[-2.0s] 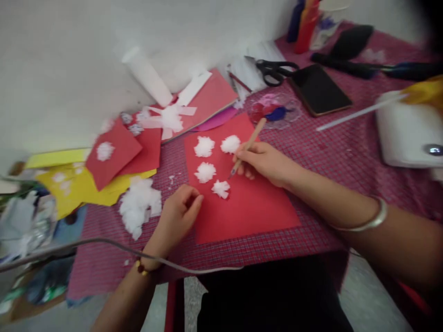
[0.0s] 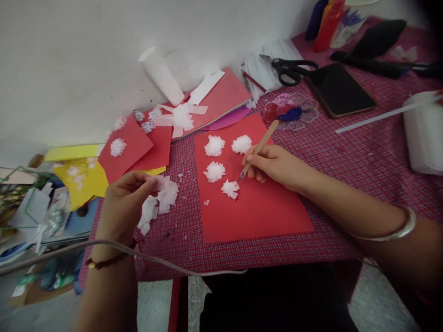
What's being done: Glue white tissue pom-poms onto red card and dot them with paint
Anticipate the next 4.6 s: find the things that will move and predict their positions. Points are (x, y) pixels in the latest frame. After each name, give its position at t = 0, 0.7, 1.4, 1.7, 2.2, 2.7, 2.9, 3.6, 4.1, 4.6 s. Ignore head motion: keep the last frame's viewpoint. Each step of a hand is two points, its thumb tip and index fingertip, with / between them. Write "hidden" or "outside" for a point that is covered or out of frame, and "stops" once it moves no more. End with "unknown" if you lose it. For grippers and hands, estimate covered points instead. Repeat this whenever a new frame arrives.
wooden craft stick: (260, 148) (261, 160) (264, 151) (261, 153) (265, 151) (253, 155) (260, 148) (250, 160) (250, 161) (259, 149)
small white tissue piece: (159, 184) (213, 175) (213, 170) (217, 170) (229, 177) (231, 178) (243, 173) (234, 188) (231, 188) hidden
left hand: (159, 180)/(155, 183) (218, 181)/(213, 173) (214, 171)/(205, 165) (218, 168)/(213, 168) (227, 177)/(226, 174) (227, 184)/(227, 181) (229, 198)/(237, 193) (225, 189)/(226, 193) (202, 181)/(208, 173) (160, 194)/(159, 188)
right hand: (240, 158)/(245, 166) (236, 171)/(230, 172) (241, 158)/(234, 160) (239, 161)/(234, 159) (240, 156)/(235, 163) (239, 151)/(238, 165) (244, 149)/(247, 161) (235, 176)/(238, 182) (235, 173)/(238, 181) (241, 159)/(243, 168)

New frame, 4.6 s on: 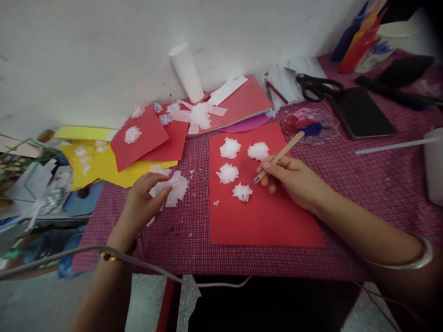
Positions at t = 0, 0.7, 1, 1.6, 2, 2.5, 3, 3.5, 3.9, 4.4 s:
wooden craft stick: (280, 157) (286, 163) (278, 169) (279, 167) (281, 167) (270, 165) (275, 163) (269, 168) (270, 166) (265, 179)
small white tissue piece: hidden (228, 179) (233, 183) (232, 183) (241, 189) (245, 187) (245, 188) (241, 191) stops
left hand: (171, 186)/(171, 180) (229, 177)/(226, 173) (234, 180)/(231, 174) (230, 182)/(225, 179) (239, 190)/(236, 188) (238, 197)/(238, 187) (239, 189)/(236, 193) (235, 195)/(237, 196) (238, 191)/(237, 194) (240, 188)/(235, 192)
right hand: (259, 164)/(260, 174) (261, 168)/(251, 172) (251, 176)/(243, 178) (251, 175)/(247, 174) (250, 176)/(256, 195) (254, 164)/(252, 174) (254, 168)/(254, 178) (247, 177)/(248, 185) (250, 172)/(250, 180) (243, 189)/(244, 196)

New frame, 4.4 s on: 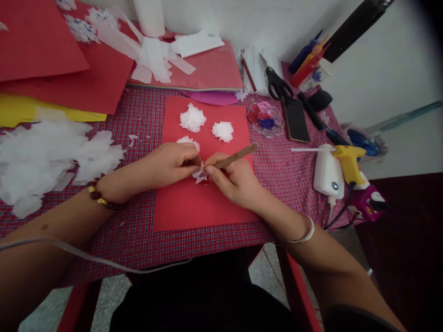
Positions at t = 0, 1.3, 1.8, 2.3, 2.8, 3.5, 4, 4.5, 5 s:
wooden craft stick: (230, 160) (242, 141) (242, 142) (241, 141) (243, 141) (251, 140) (237, 157) (242, 153) (237, 158)
small white tissue piece: hidden hidden hidden hidden (107, 158) (148, 148) (181, 169) (179, 163) (182, 164)
left hand: (199, 168)/(192, 172) (100, 143)/(97, 138) (104, 134)/(98, 148) (99, 141)/(101, 134) (128, 164)/(130, 159) (146, 143)/(144, 147) (185, 163)/(178, 166) (180, 159)/(178, 149) (187, 165)/(179, 160)
right hand: (206, 168)/(204, 176) (225, 143)/(222, 152) (224, 142)/(222, 152) (224, 140)/(222, 150) (224, 142)/(224, 153) (229, 138)/(222, 148) (210, 161)/(199, 161) (215, 154)/(208, 157) (207, 163)/(201, 161)

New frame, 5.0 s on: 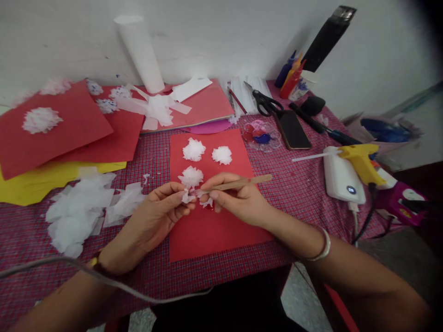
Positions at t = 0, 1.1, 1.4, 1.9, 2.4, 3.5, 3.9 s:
wooden craft stick: (234, 185) (236, 185) (236, 180) (231, 177) (245, 158) (227, 170) (241, 160)
small white tissue piece: (188, 196) (190, 193) (189, 192) (205, 193) (223, 179) (214, 199) hidden
left hand: (192, 197)/(185, 193) (192, 196)/(196, 192) (191, 195)/(197, 190) (193, 207)/(210, 200) (222, 198)/(222, 193) (211, 194)/(206, 196) (134, 186)/(129, 189)
right hand: (208, 194)/(203, 193) (208, 195)/(202, 194) (210, 191)/(205, 188) (213, 177)/(209, 184) (227, 156)/(228, 169) (216, 184)/(219, 192) (222, 170)/(225, 179)

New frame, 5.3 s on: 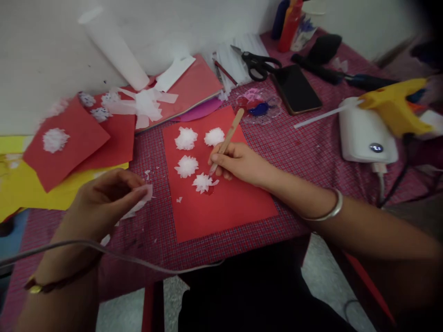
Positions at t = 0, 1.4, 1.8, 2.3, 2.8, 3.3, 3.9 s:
wooden craft stick: (226, 142) (226, 146) (235, 138) (232, 138) (218, 155) (236, 137) (233, 139)
small white tissue piece: (145, 193) (198, 179) (196, 165) (215, 176) (211, 185) hidden hidden
left hand: (152, 187)/(142, 190) (195, 187)/(197, 185) (195, 169)/(188, 173) (211, 178)/(209, 185) (207, 179)/(205, 183) (119, 174)/(120, 179) (127, 185)/(130, 187)
right hand: (210, 157)/(214, 164) (193, 156)/(199, 174) (201, 152)/(204, 157) (216, 158)/(219, 163) (213, 177)/(213, 182) (215, 154)/(215, 158) (211, 159)/(213, 163)

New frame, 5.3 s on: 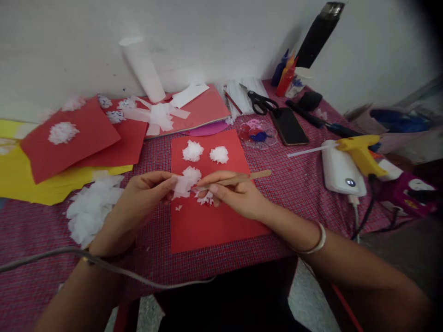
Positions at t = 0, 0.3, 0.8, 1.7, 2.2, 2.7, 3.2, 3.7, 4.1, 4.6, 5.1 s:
wooden craft stick: (235, 181) (235, 180) (233, 179) (231, 191) (231, 190) (237, 187) (242, 180) (236, 173) (237, 170) (237, 171) (230, 168)
small white tissue piece: (182, 186) (184, 203) (172, 182) (191, 193) (203, 191) (200, 189) (192, 184) (193, 182) (195, 188) (200, 187) (197, 185)
left hand: (180, 180)/(181, 186) (184, 192)/(178, 199) (177, 179)/(173, 186) (191, 180)/(192, 195) (167, 169)/(171, 183) (162, 170)/(172, 172) (195, 189)/(188, 193) (198, 188)/(193, 185) (189, 183)/(190, 188) (199, 188)/(198, 187) (196, 187)/(191, 189)
right hand: (207, 188)/(198, 188) (207, 187)/(198, 187) (206, 185)/(201, 186) (197, 192)/(204, 191) (197, 191)/(204, 188) (199, 189)/(205, 189) (210, 177)/(206, 173) (209, 182)/(201, 182) (208, 180)/(202, 182) (204, 180)/(206, 185) (210, 174)/(207, 175)

